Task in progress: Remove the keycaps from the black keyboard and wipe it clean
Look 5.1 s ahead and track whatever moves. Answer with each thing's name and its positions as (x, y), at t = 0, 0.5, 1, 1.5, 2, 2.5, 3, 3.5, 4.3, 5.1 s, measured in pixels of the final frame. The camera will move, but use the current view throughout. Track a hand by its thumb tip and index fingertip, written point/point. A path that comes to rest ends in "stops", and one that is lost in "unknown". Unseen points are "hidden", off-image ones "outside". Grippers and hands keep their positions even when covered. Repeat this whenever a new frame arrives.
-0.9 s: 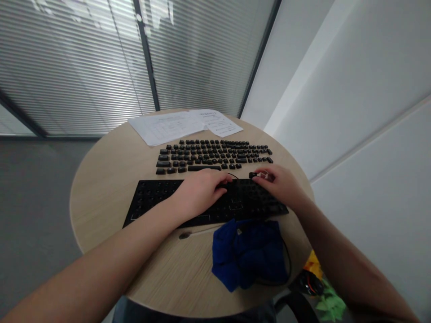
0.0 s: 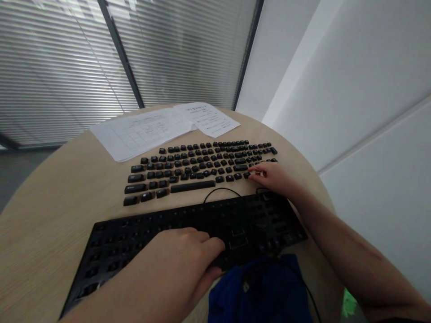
wire keycap puller with black handle: hidden hidden (315, 187) (298, 232) (283, 234) (282, 233) (281, 237) (281, 248) (282, 241) (293, 244)
black keycap: hidden hidden hidden hidden hidden hidden hidden hidden (269, 257) (256, 244)
left hand: (213, 269)/(218, 268) (211, 257)/(226, 238) (214, 252)/(223, 230) (212, 255)/(215, 235) (212, 260)/(215, 236) (214, 259)/(216, 236) (216, 253)/(215, 235) (215, 252)/(216, 236) (214, 265)/(215, 235) (239, 248)/(239, 220)
right hand: (250, 176)/(247, 173) (271, 160)/(261, 162) (322, 158)/(305, 181) (311, 223)/(286, 227) (280, 234)/(270, 236) (276, 228)/(271, 236) (274, 234)/(272, 240) (270, 260)/(275, 261) (264, 256)/(267, 252) (289, 252)/(272, 251)

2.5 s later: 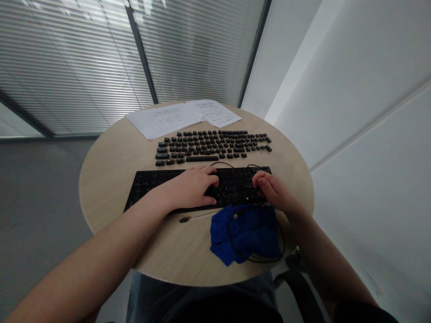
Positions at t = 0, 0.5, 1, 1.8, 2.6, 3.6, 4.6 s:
black keycap: hidden hidden hidden (250, 200) (240, 185) (226, 173) (236, 185)
left hand: (214, 202)/(216, 190) (215, 198)/(215, 189) (214, 198)/(216, 189) (213, 207)/(215, 190) (230, 189)/(231, 176) (227, 178)/(232, 173) (237, 192)/(231, 184)
right hand: (255, 179)/(253, 190) (254, 182)/(254, 192) (249, 195)/(253, 201) (247, 198)/(250, 198) (260, 189)/(251, 190) (276, 175)/(255, 176) (238, 190)/(236, 185)

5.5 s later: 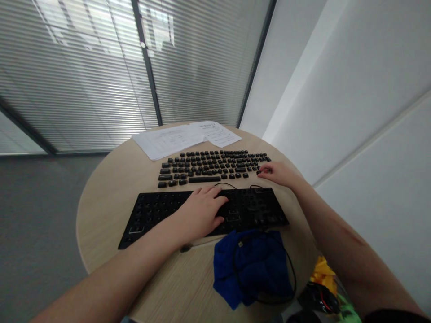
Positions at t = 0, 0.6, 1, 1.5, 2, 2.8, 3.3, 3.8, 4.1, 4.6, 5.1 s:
wire keycap puller with black handle: hidden hidden hidden (294, 164) (274, 208) (284, 210) (278, 212) (273, 214) (271, 211) (268, 210) (269, 215)
left hand: (221, 218)/(226, 202) (214, 223)/(226, 205) (212, 226)/(226, 206) (215, 223)/(224, 203) (218, 219)/(225, 202) (231, 210)/(233, 191) (237, 215)/(237, 195) stops
right hand: (259, 174)/(260, 172) (252, 177)/(249, 175) (256, 171)/(254, 170) (305, 150)/(289, 153) (266, 208)/(265, 209) (293, 201)/(278, 208) (280, 206)/(270, 213) (266, 211)/(266, 217) (264, 207)/(265, 215) (262, 204)/(262, 212) (262, 212)/(262, 218)

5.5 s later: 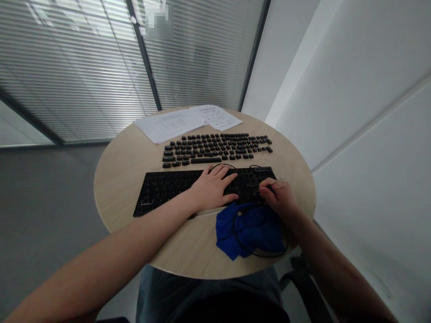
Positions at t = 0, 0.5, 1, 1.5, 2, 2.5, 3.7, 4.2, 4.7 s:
black keycap: (260, 197) (261, 197) (254, 179) (239, 184) (236, 183) (234, 182) (259, 149) (255, 153) (255, 154)
left hand: (238, 197)/(236, 175) (237, 196)/(236, 175) (236, 186)/(236, 165) (242, 194)/(244, 189) (237, 190)/(240, 188) (237, 187)/(240, 184) (234, 182)/(240, 175) (226, 182)/(230, 177) (225, 182)/(230, 176)
right hand: (258, 188)/(259, 193) (262, 182)/(263, 192) (274, 174)/(268, 181) (261, 190)/(253, 189) (257, 193)/(248, 192) (258, 194)/(250, 193) (260, 156)/(257, 151) (258, 157)/(254, 156) (258, 154)/(255, 151)

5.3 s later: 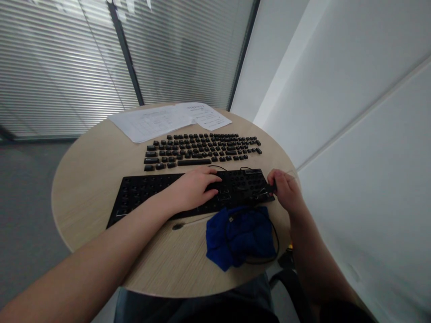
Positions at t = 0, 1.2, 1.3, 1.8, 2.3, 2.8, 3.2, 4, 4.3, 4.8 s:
wire keycap puller with black handle: (273, 187) (259, 183) (257, 186) (262, 191) (266, 191) (273, 187) (260, 190) (256, 184) (256, 186) hidden
black keycap: hidden hidden hidden hidden (259, 200) (256, 193) (237, 187) (214, 167) (224, 178) (225, 186)
left hand: (215, 190)/(221, 182) (216, 212)/(227, 186) (216, 212)/(227, 186) (216, 212)/(227, 186) (216, 212)/(227, 186) (215, 214)/(226, 187) (226, 193)/(231, 177) (218, 173)/(215, 169) (226, 187)/(227, 181) (229, 190)/(232, 187)
right hand: (274, 169)/(270, 187) (254, 174)/(258, 188) (252, 176)/(257, 189) (255, 184)/(259, 195) (258, 194)/(257, 194) (273, 180)/(269, 186) (261, 187)/(251, 193) (269, 182)/(242, 186) (249, 177)/(237, 175) (228, 190)/(221, 185)

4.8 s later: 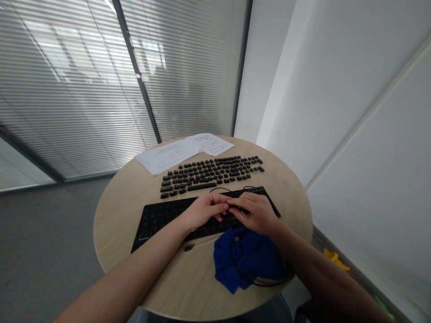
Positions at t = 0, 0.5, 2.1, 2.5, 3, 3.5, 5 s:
wire keycap puller with black handle: hidden hidden hidden (269, 170) (278, 202) (274, 201) (282, 208)
black keycap: (228, 205) (258, 173) (254, 174) stops
left hand: (232, 209)/(236, 206) (224, 200)/(229, 196) (220, 202)/(226, 202) (221, 207)/(227, 203) (222, 218)/(229, 206) stops
right hand: (232, 209)/(226, 205) (257, 178)/(255, 173) (256, 174)/(253, 172) (274, 155)/(262, 166) (274, 185)/(277, 202) (268, 186)/(274, 201) (271, 201)/(272, 210)

